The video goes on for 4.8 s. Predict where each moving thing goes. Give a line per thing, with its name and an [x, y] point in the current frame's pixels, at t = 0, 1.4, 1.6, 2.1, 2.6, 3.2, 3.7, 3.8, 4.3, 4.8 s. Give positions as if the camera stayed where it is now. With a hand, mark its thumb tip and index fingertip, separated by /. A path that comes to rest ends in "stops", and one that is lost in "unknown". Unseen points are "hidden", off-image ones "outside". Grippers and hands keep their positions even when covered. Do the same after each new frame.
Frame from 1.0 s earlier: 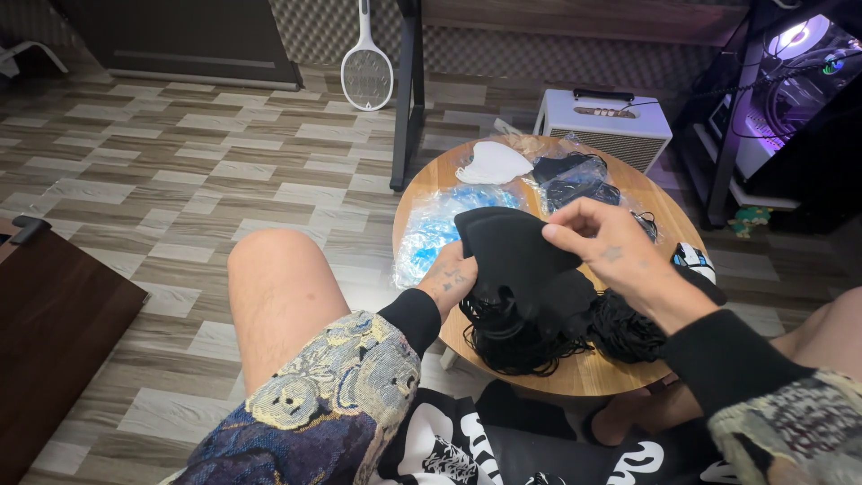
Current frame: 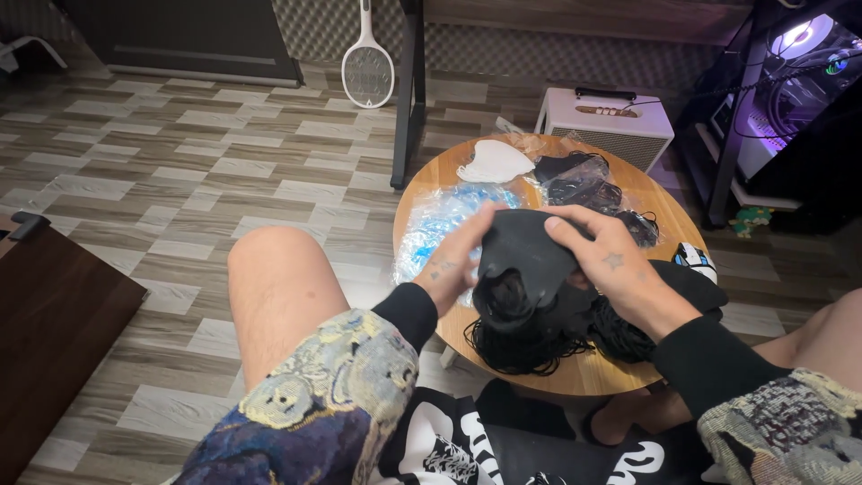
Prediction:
stack of black face masks: [523, 260] [493, 238] [513, 246] [516, 258] [487, 250] [501, 242] [522, 265] [524, 266] [532, 262] [523, 259]
single black face mask: hidden [556, 299] [556, 299] [556, 299] [560, 282] [532, 271] hidden hidden hidden hidden
left hand: [494, 200]/[499, 208] [496, 228]/[487, 238] [512, 237]/[502, 244] [518, 245]/[507, 247] [491, 241]/[481, 249] [510, 240]/[500, 247] [512, 194]/[516, 232] [528, 209]/[522, 234] [505, 208]/[496, 203] [487, 205]/[497, 208]
right hand: [547, 220]/[537, 212] [582, 226]/[561, 229] [577, 272]/[577, 257] [559, 304]/[575, 279] [593, 272]/[599, 261] [555, 256]/[551, 248] [550, 244]/[553, 228] [548, 244]/[553, 228] [558, 220]/[545, 209] [551, 220]/[532, 222]

